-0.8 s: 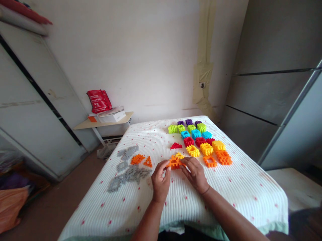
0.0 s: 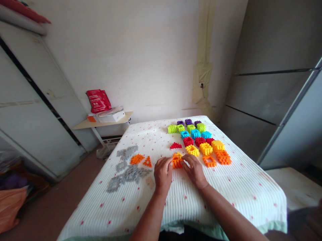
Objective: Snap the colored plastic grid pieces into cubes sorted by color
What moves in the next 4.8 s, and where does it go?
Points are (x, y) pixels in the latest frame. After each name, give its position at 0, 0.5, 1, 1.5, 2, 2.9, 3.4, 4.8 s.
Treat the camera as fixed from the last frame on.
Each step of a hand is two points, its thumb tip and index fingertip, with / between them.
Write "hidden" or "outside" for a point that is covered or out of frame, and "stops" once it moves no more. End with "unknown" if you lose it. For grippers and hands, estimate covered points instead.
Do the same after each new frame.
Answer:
orange square grid piece: (137, 159) (137, 159) (137, 159) (137, 159) (139, 158) (149, 150) (156, 155) (224, 152)
left hand: (170, 163)/(174, 158) (169, 164)/(174, 159) (170, 164)/(174, 159) (170, 164)/(172, 156) (142, 160)/(140, 154) (150, 152)/(148, 150) (156, 158)/(153, 159) (152, 156)/(154, 156)
right hand: (183, 161)/(181, 160) (183, 161)/(181, 161) (183, 161)/(182, 162) (183, 162)/(182, 160) (186, 160)/(185, 156) (186, 160)/(184, 156) (156, 162)/(156, 155) (227, 156)/(221, 152)

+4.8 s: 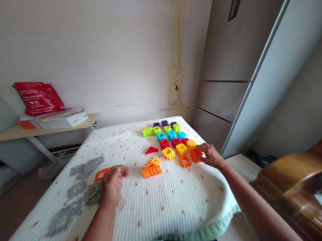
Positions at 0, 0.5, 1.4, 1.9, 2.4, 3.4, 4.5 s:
orange triangular grid piece: (115, 177) (115, 177) (107, 165) (116, 161) (122, 169) (146, 169) (147, 170)
left hand: (122, 168)/(125, 167) (99, 174)/(102, 171) (106, 171)/(108, 166) (122, 165)/(119, 162) (126, 171)/(125, 174) (141, 171)/(144, 169) (140, 174)/(142, 170)
right hand: (200, 154)/(196, 151) (192, 158)/(190, 155) (166, 179)/(166, 181) (168, 176)/(166, 176) (146, 181)/(143, 179) (158, 165)/(155, 166) (159, 167)/(156, 166)

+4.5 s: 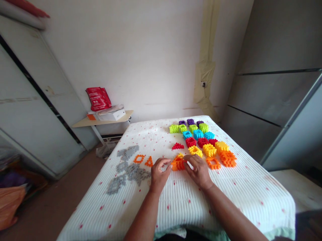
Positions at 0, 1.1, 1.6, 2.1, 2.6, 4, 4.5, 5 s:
orange triangular grid piece: (149, 161) (151, 159) (150, 157) (159, 157) (176, 157) (179, 158) (183, 154) (183, 154)
left hand: (168, 165)/(170, 162) (147, 164)/(148, 151) (151, 160)/(146, 151) (158, 160)/(154, 155) (173, 162)/(171, 156) (168, 163)/(170, 156) (168, 166)/(169, 162) (171, 167)/(170, 156)
right hand: (186, 163)/(183, 161) (191, 163)/(187, 160) (187, 166)/(182, 163) (179, 171)/(174, 167) (187, 163)/(183, 161) (188, 162)/(185, 161) (192, 158)/(190, 158) (192, 159)/(190, 159)

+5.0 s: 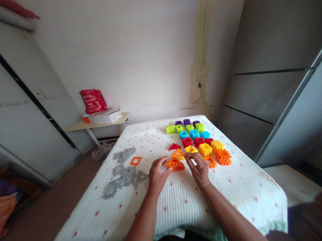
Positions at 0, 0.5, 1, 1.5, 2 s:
left hand: (167, 168)/(167, 157) (177, 168)/(169, 152) (178, 166)/(172, 155) (179, 165)/(173, 157) (170, 167)/(164, 153)

